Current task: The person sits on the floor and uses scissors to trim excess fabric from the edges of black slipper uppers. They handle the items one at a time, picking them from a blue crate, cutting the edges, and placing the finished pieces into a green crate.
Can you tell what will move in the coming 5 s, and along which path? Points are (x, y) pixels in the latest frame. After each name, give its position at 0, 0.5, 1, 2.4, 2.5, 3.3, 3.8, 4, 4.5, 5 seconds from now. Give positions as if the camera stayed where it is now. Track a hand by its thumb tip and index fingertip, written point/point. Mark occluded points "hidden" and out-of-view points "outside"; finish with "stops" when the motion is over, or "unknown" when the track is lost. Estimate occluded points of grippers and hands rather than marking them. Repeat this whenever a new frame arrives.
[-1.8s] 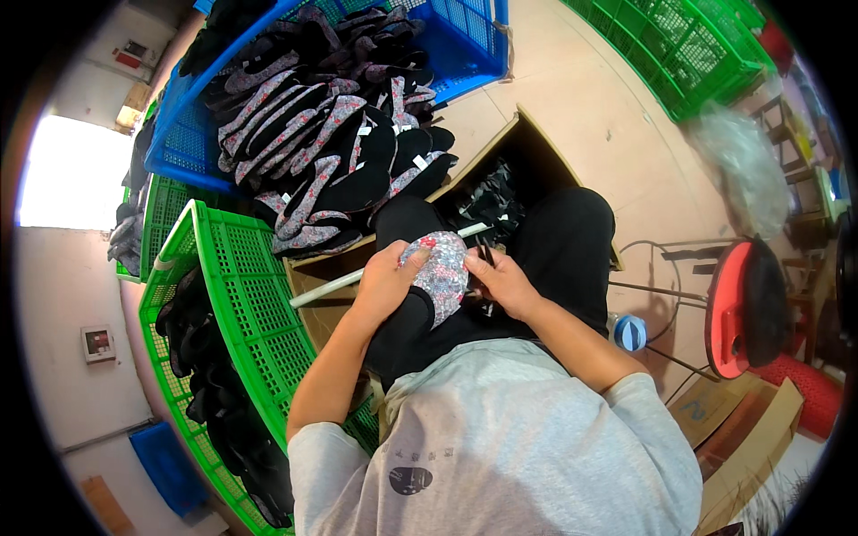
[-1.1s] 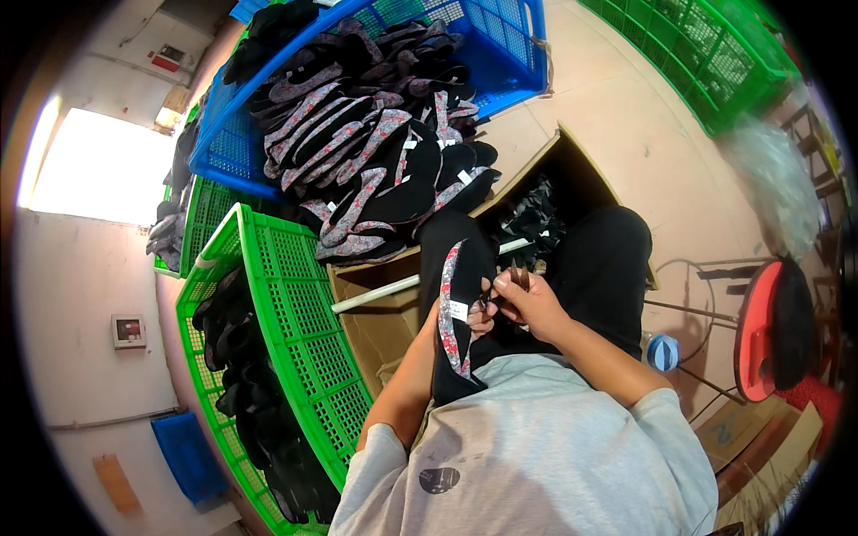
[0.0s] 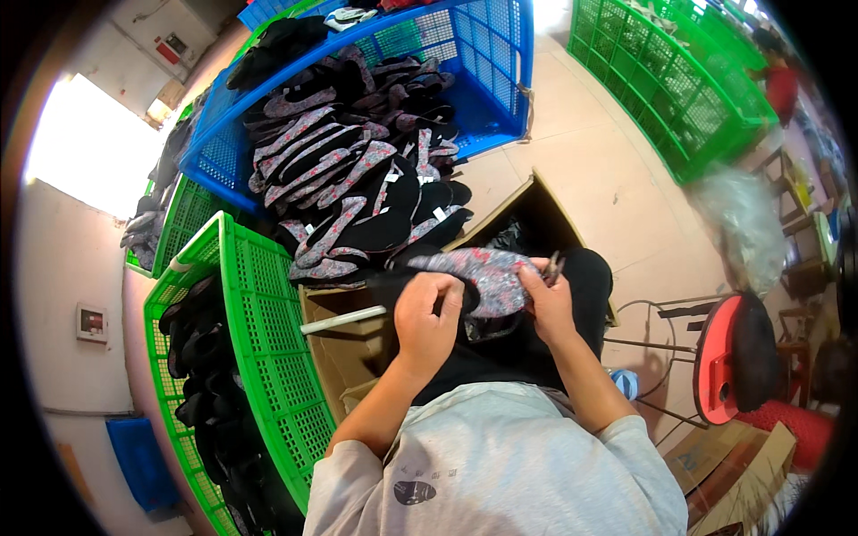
floral and black slipper upper: (463, 281) (515, 296) (451, 330) (444, 321) (443, 319) (435, 303) (421, 305) (417, 302) (423, 289) (429, 290)
small dark thread scissors: (552, 271) (566, 315) (479, 365) (465, 293) (461, 286) (443, 257) (450, 282) (442, 302) (442, 290) (473, 265)
left hand: (460, 285)/(455, 280) (501, 298)/(509, 291) (439, 339)/(440, 338) (433, 315)/(426, 320) (434, 315)/(427, 319) (446, 332)/(428, 327) (408, 332)/(399, 318) (384, 311)/(384, 300) (421, 325)/(414, 294) (437, 319)/(425, 295)
right hand: (522, 270)/(519, 267) (535, 319)/(544, 299) (460, 374)/(460, 357) (444, 307)/(454, 303) (444, 301)/(453, 296) (427, 281)/(433, 278) (428, 292)/(438, 291) (419, 310)/(428, 304) (421, 302)/(429, 298) (460, 277)/(466, 253)

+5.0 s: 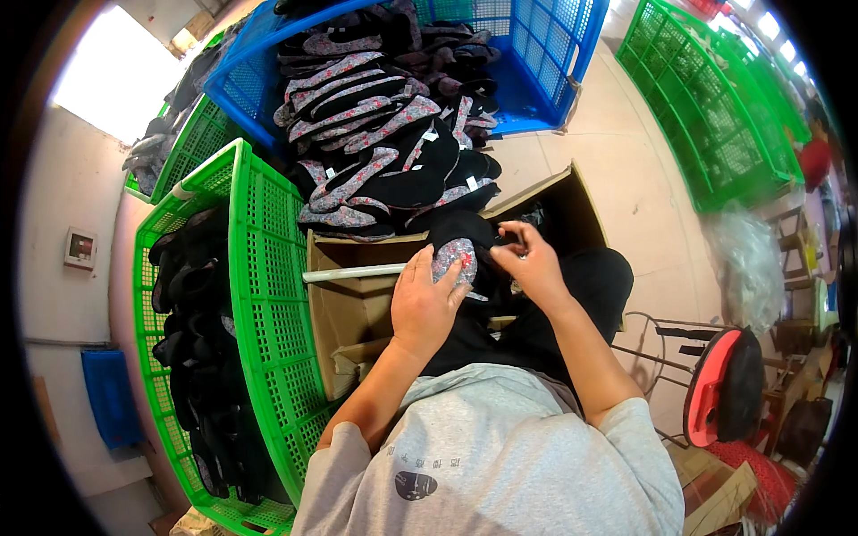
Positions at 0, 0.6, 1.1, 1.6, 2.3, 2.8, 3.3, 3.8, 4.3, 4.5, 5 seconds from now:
floral and black slipper upper: (461, 257) (455, 241) (449, 235) (454, 230) (449, 287) (451, 314) (459, 312) (467, 310) (471, 311) (472, 308) (438, 302)
small dark thread scissors: (509, 241) (487, 256) (476, 258) (475, 256) (511, 286) (509, 304) (513, 317) (512, 317) (519, 315) (528, 308) (513, 282)
left hand: (463, 289)/(458, 262) (451, 260)/(440, 238) (419, 223)/(415, 225) (420, 232)/(420, 229) (397, 243)/(398, 218) (400, 253)/(403, 226) (421, 271)/(414, 253) (433, 253)/(429, 248) (457, 212)/(460, 207) (424, 225)/(424, 203) (379, 245)/(380, 226)
right hand: (496, 250)/(504, 228) (495, 272)/(480, 242) (483, 269)/(470, 244) (482, 269)/(471, 245) (505, 305)/(486, 282) (501, 329)/(482, 308) (503, 328)/(497, 305) (502, 327)/(495, 307) (509, 326)/(498, 310) (515, 321)/(503, 306) (502, 284)/(479, 292)

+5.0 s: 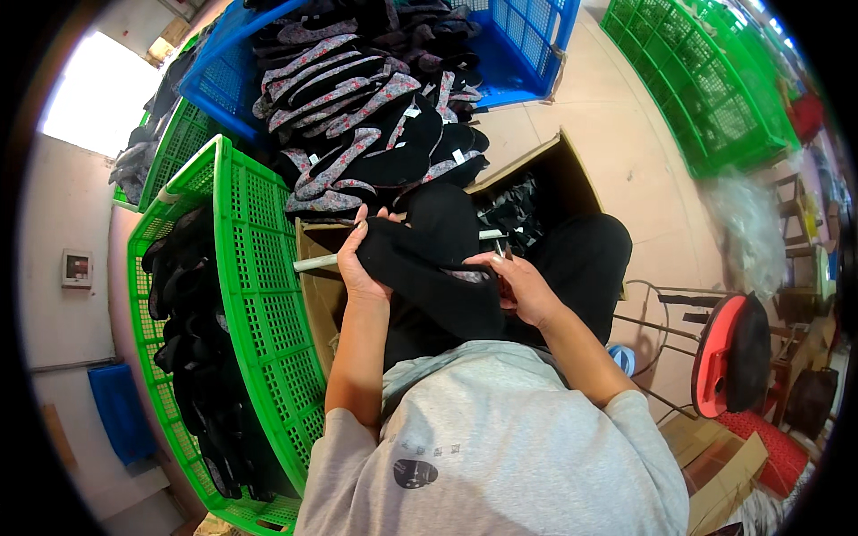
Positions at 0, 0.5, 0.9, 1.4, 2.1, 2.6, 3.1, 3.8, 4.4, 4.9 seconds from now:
floral and black slipper upper: (429, 279) (414, 256) (428, 251) (425, 257) (414, 267) (438, 269) (465, 277) (397, 270) hidden hidden
small dark thread scissors: (505, 253) (506, 264) (512, 265) (517, 259) (502, 269) (499, 274) (510, 279) (523, 286) (526, 272) (523, 272)
left hand: (364, 225)/(365, 206) (343, 233)/(327, 217) (466, 285)/(456, 264) (468, 274)/(463, 238) (402, 271)/(406, 245) (491, 324)/(480, 314) (443, 269)/(433, 253) (353, 263)/(356, 268) (253, 266)/(232, 265) (331, 224)/(322, 217)
right hand: (494, 256)/(471, 266) (485, 281)/(474, 253) (488, 279)/(480, 250) (500, 261)/(484, 248) (488, 267)/(467, 257) (498, 273)/(477, 280) (511, 273)/(489, 274) (529, 266)/(504, 281) (517, 275)/(504, 275) (511, 281)/(499, 278)

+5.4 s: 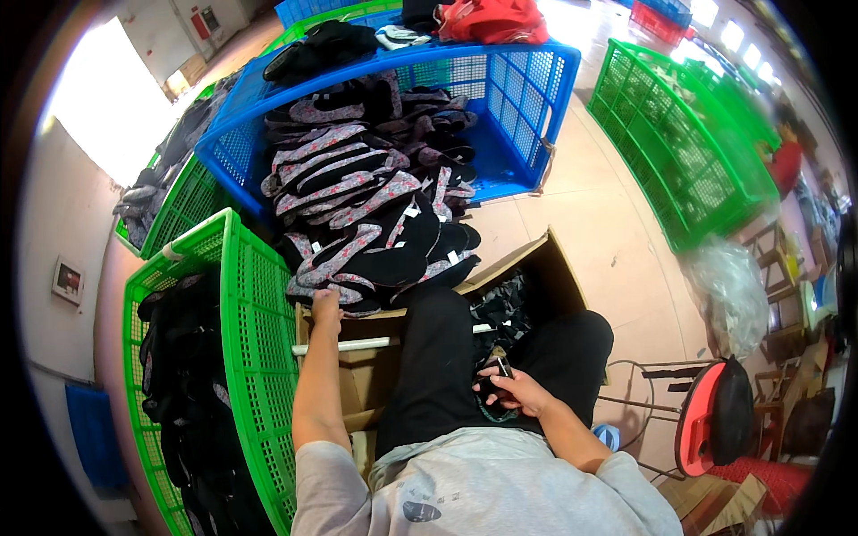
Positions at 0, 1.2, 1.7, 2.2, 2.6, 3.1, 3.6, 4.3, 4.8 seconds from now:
floral and black slipper upper: (332, 296) (389, 373) (418, 409) (426, 403) stops
small dark thread scissors: (504, 367) (510, 366) (502, 368) (509, 373) (520, 366) (549, 350) (531, 346) (526, 349) (550, 331)
left hand: (337, 291)/(333, 292) (345, 420)/(350, 405) (367, 440)/(377, 434) (411, 390)/(419, 373) (453, 380)/(478, 361) (443, 372)/(474, 362) (463, 374)/(474, 360) (457, 377)/(457, 374) (460, 385)/(455, 385)
right hand: (493, 379)/(482, 375) (499, 375)/(486, 369) (485, 377)/(477, 369) (485, 382)/(488, 379) (495, 375)/(495, 373) (523, 352)/(523, 349) (506, 350)/(507, 348) (503, 355)/(503, 353) (540, 329)/(527, 326)

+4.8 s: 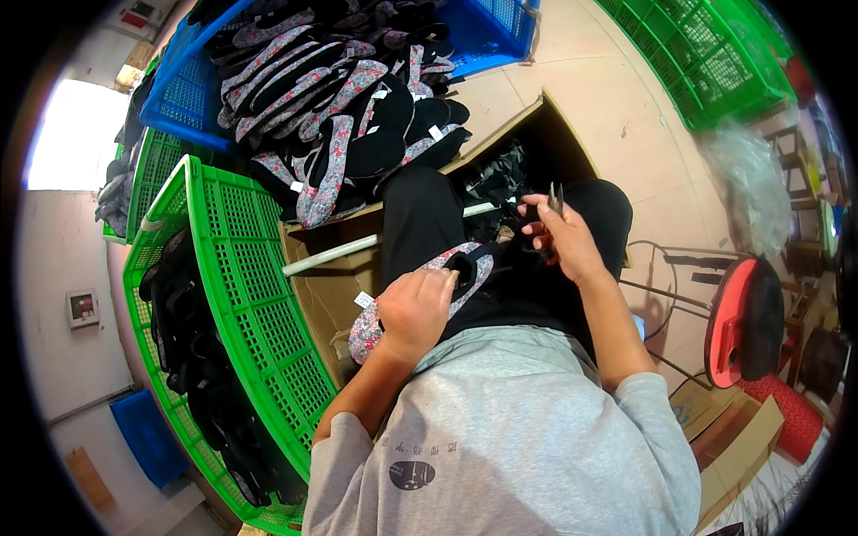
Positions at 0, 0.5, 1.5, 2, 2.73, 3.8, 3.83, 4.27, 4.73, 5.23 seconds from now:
floral and black slipper upper: (421, 301) (419, 303) (422, 304) (422, 303) (438, 300) (421, 301) (421, 301) (420, 298) (431, 303) (433, 303)
small dark thread scissors: (555, 204) (476, 260) (466, 248) (465, 247) (501, 285) (480, 283) (480, 283) (513, 247) (510, 224) (523, 239)
left hand: (452, 277)/(446, 279) (445, 274)/(440, 265) (451, 272)/(445, 262) (450, 272)/(445, 266) (447, 232)/(458, 224) (459, 276)/(464, 258) (459, 276)/(464, 258) (460, 274)/(456, 250) (460, 269)/(460, 245) (470, 278)/(466, 258)
right hand: (543, 202)/(527, 199) (486, 262)/(487, 265) (475, 250)/(482, 251) (479, 251)/(483, 251) (507, 293)/(493, 276) (481, 298)/(481, 285) (481, 298)/(481, 284) (499, 257)/(501, 245) (489, 240)/(491, 223) (505, 261)/(503, 239)

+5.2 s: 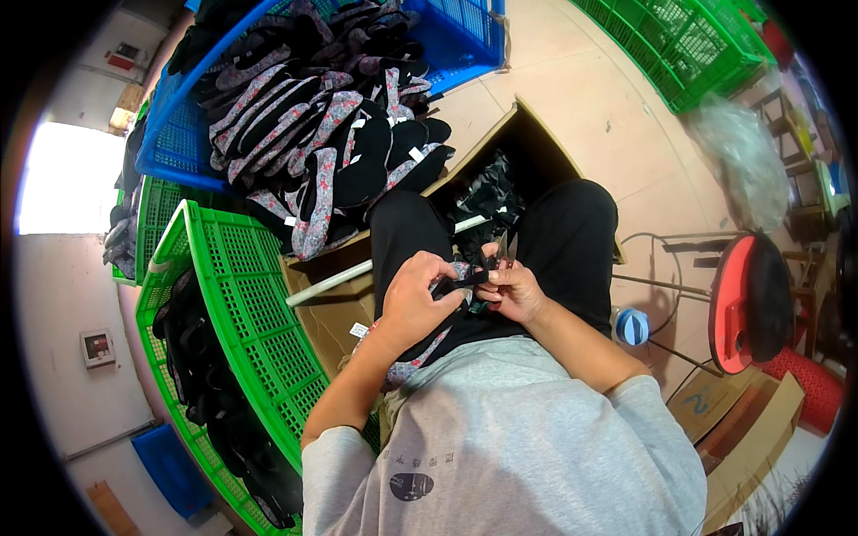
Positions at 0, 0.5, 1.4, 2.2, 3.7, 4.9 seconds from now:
small dark thread scissors: (507, 251) (514, 237) (482, 270) (474, 269) (475, 267) (495, 270)
left hand: (457, 294)/(451, 276) (459, 289)/(457, 278) (476, 255)/(471, 256) (478, 253)/(474, 256) (482, 253)/(477, 255) (459, 257)/(463, 253)
right hand: (490, 274)/(487, 252) (498, 248)/(488, 236) (487, 278)/(488, 285) (479, 272)/(483, 279) (481, 270)/(483, 277) (481, 288)/(481, 264)

